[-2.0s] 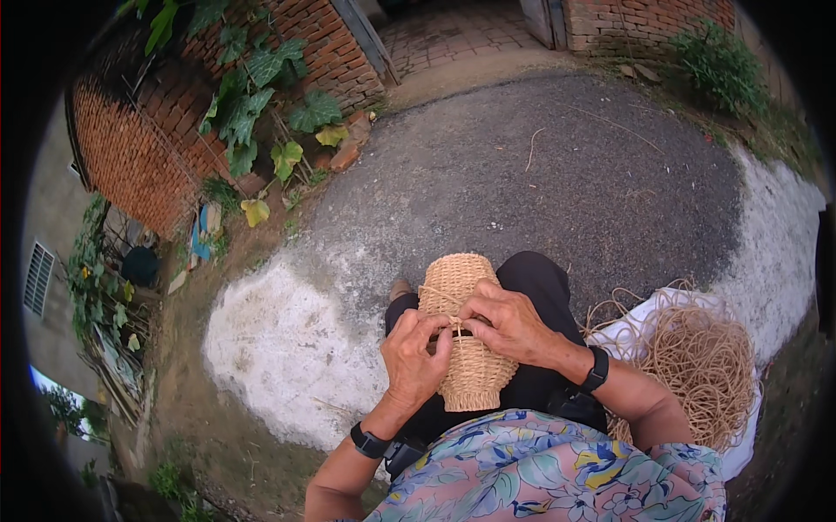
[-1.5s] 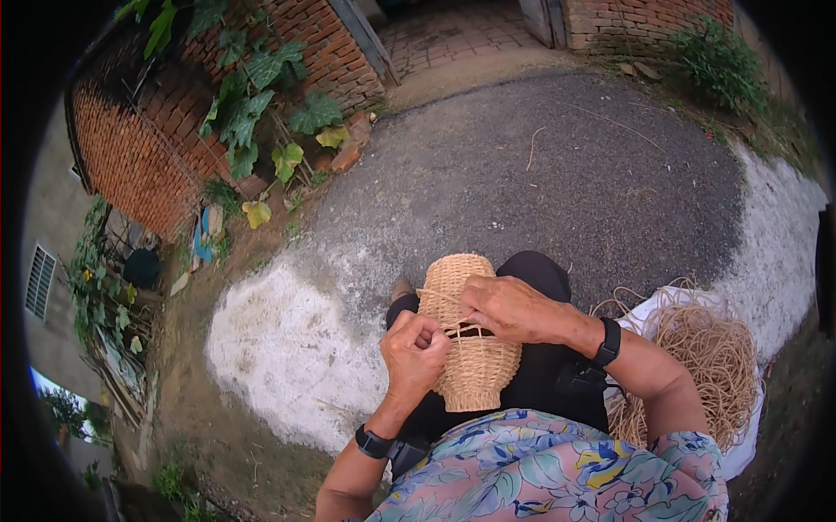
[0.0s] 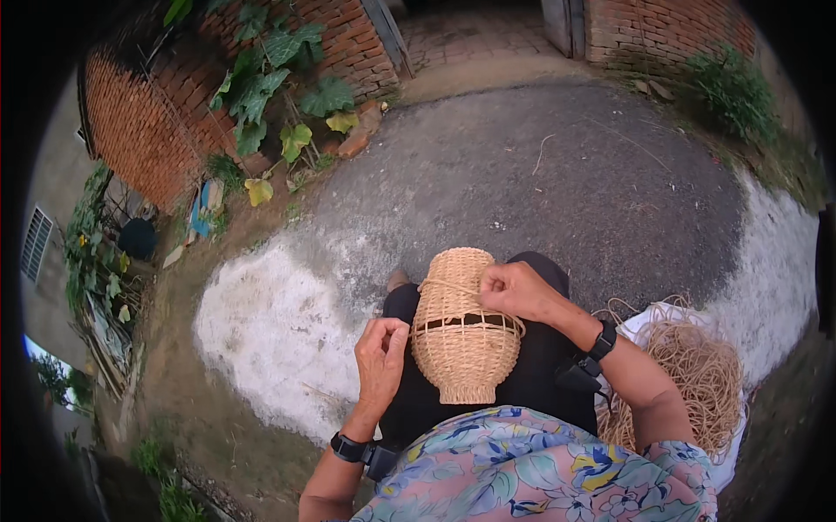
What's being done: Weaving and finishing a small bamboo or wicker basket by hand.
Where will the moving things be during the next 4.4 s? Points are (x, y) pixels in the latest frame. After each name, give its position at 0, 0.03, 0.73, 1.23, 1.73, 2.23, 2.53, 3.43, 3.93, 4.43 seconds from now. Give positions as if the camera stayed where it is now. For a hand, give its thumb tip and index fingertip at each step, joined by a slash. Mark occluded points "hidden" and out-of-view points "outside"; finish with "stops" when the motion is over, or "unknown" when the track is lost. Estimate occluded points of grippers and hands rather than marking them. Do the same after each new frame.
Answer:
woven wicker basket: (465, 326) (465, 326) (472, 330) (474, 338) (468, 339) (459, 344) (475, 337) stops
straw weaving strand: (426, 328) (425, 329) (411, 340) (395, 334) (405, 333) (401, 322) (409, 312) (406, 337) (398, 334) (397, 337)
left hand: (403, 326)/(403, 328) (400, 331)/(400, 333) (393, 337)/(401, 344) (413, 344)/(418, 353) (437, 360)/(426, 359) (429, 357)/(418, 322) (444, 349)/(434, 314) (444, 363)/(432, 342) (452, 358)/(427, 308) (448, 353)/(441, 306)
right hand: (483, 299)/(492, 300) (484, 298)/(492, 299) (436, 269)/(448, 263) (460, 268)/(462, 255) (467, 275)/(466, 254) (468, 296)/(465, 270) (452, 268)/(465, 250) (450, 273)/(453, 258) (458, 272)/(465, 261) (461, 269)/(468, 264)

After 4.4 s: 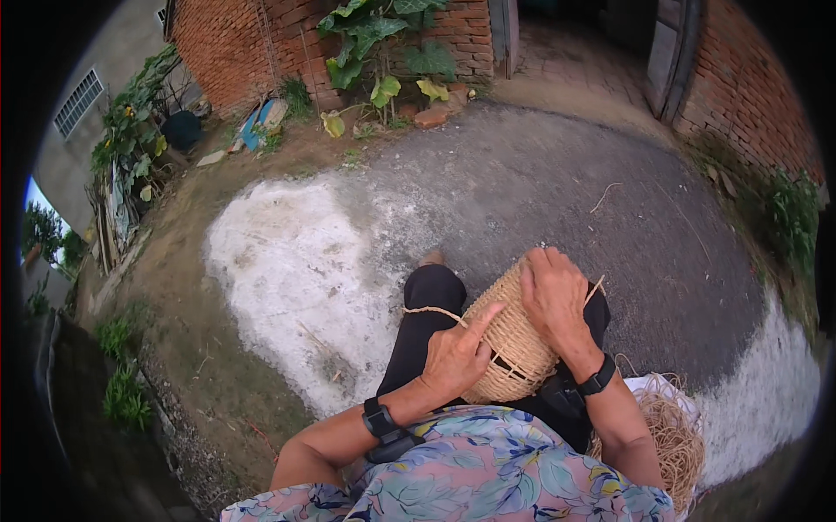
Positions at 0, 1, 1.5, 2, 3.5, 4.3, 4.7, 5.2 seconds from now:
straw weaving strand: (441, 311) (424, 272) (329, 331) (451, 335) (343, 327) (460, 374) (487, 397) (496, 393)
left hand: (482, 343)/(496, 297) (363, 300)/(370, 303) (299, 290)/(307, 281) (466, 330)/(462, 331) (319, 306)/(322, 307) (460, 341)/(457, 342) (480, 352)/(479, 356) (464, 336)/(464, 337)

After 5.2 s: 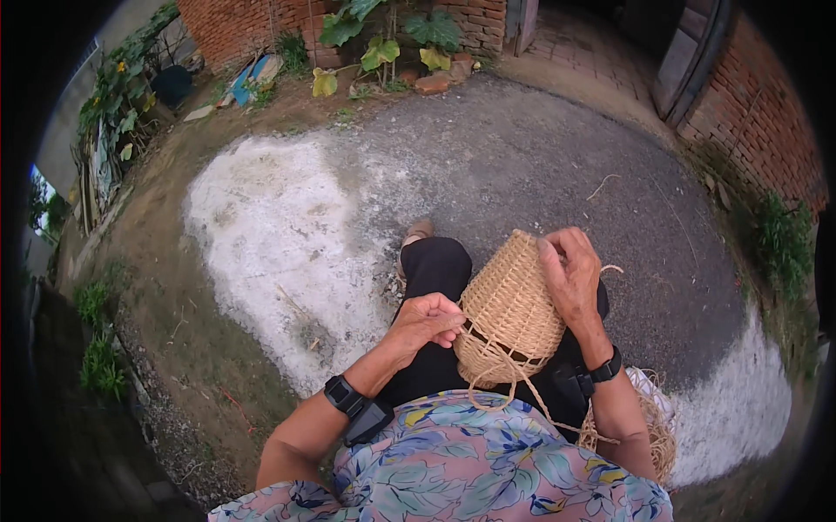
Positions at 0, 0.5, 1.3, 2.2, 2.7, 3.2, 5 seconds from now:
straw weaving strand: (490, 378) (489, 378) (402, 298) (382, 304) (451, 281) (464, 265) (492, 360)
left hand: (461, 315)/(460, 317) (462, 314)/(457, 318) (342, 275)/(343, 277) (334, 238)/(351, 254) (444, 299)/(452, 306) (458, 315)/(451, 319) (470, 316)/(465, 320)

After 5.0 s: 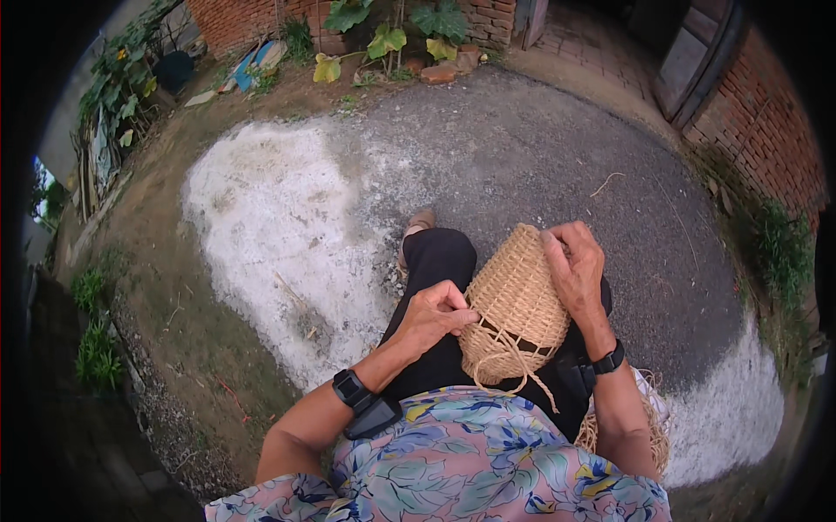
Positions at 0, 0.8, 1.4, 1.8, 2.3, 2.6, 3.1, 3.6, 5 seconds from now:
straw weaving strand: (494, 355) (511, 346) (380, 295) (403, 317) (434, 288) (409, 278) (462, 295) (466, 311) (402, 306)
left hand: (473, 310)/(467, 314) (442, 303)/(441, 315) (360, 251)/(367, 257) (397, 268)/(389, 260) (435, 294)/(435, 312) (414, 288)/(418, 292) (457, 308)/(458, 314) (465, 318)/(464, 321) (379, 283)/(378, 294)
right hand: (548, 237)/(551, 240) (532, 229)/(536, 234) (531, 230)/(536, 243) (557, 246)/(558, 251) (558, 252)/(559, 253) (549, 244)/(551, 251) (557, 246)/(558, 252) (560, 247)/(558, 250) (536, 237)/(541, 237)

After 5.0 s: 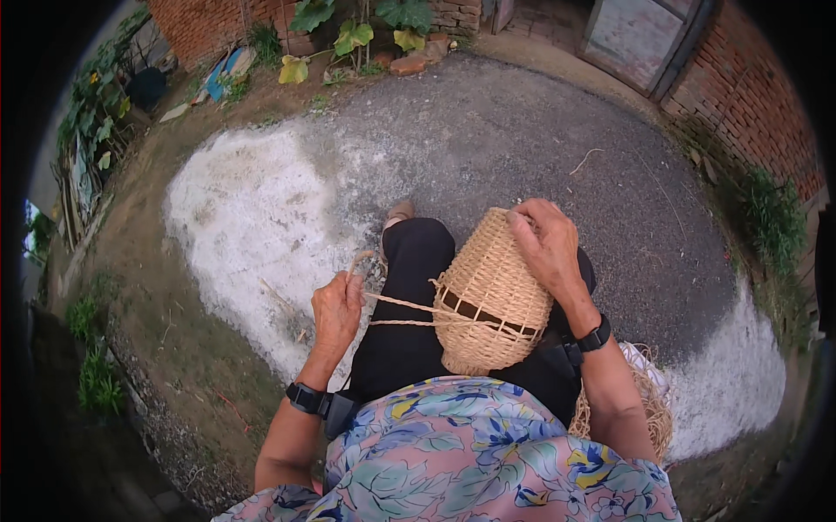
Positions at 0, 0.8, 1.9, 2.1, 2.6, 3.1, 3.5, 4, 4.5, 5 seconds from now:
straw weaving strand: (385, 299) (419, 309) (418, 280) (395, 286) (397, 298) (438, 311) (430, 314) (414, 313) (419, 326) (421, 335)
left hand: (360, 277)/(360, 289) (427, 285)/(429, 289) (410, 281)/(413, 291) (373, 282)/(378, 290) (376, 277)/(385, 281) (442, 295)/(447, 297) (447, 301)/(441, 302) (449, 314)/(440, 325) (446, 325)/(435, 319) (438, 330)/(425, 333)
right hand: (513, 217)/(519, 217) (519, 221)/(522, 218) (524, 218)/(534, 228) (522, 218)/(530, 225) (533, 222)/(536, 228) (538, 227)/(540, 230) (539, 234)/(543, 235) (547, 252)/(550, 251) (551, 260)/(554, 258) (544, 270)/(549, 266)

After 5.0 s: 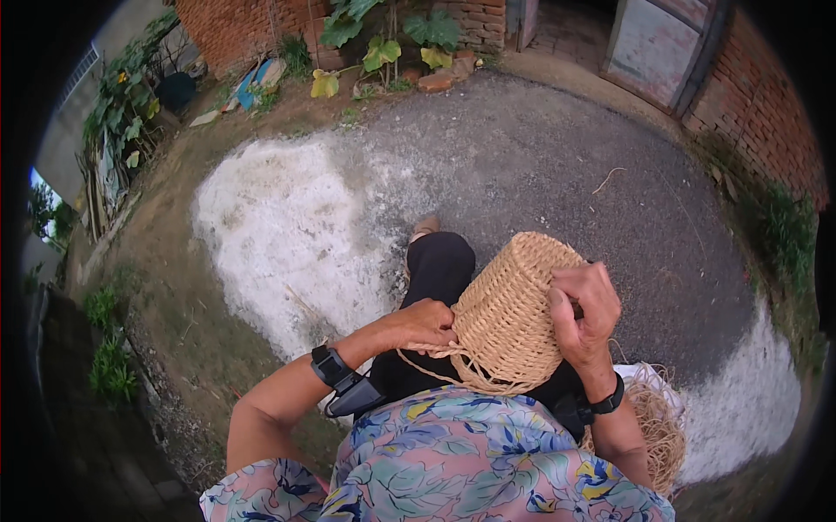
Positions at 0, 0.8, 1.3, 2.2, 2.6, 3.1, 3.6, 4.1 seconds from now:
straw weaving strand: (438, 348) (478, 355) (494, 337) (431, 289) (473, 287) (478, 334) (513, 342) (461, 325)
left hand: (454, 344)/(442, 346) (482, 324)/(473, 326) (476, 320)/(473, 327) (426, 281)/(428, 285) (467, 307)/(467, 314) (470, 312)/(465, 310) (478, 317)/(475, 326) (427, 298)/(436, 304)
right hand: (556, 291)/(560, 287) (555, 253)/(559, 249) (557, 252)/(559, 245) (553, 250)/(557, 247) (561, 257)/(563, 250) (556, 266)/(562, 255) (539, 243)/(546, 237) (543, 240)/(546, 236)

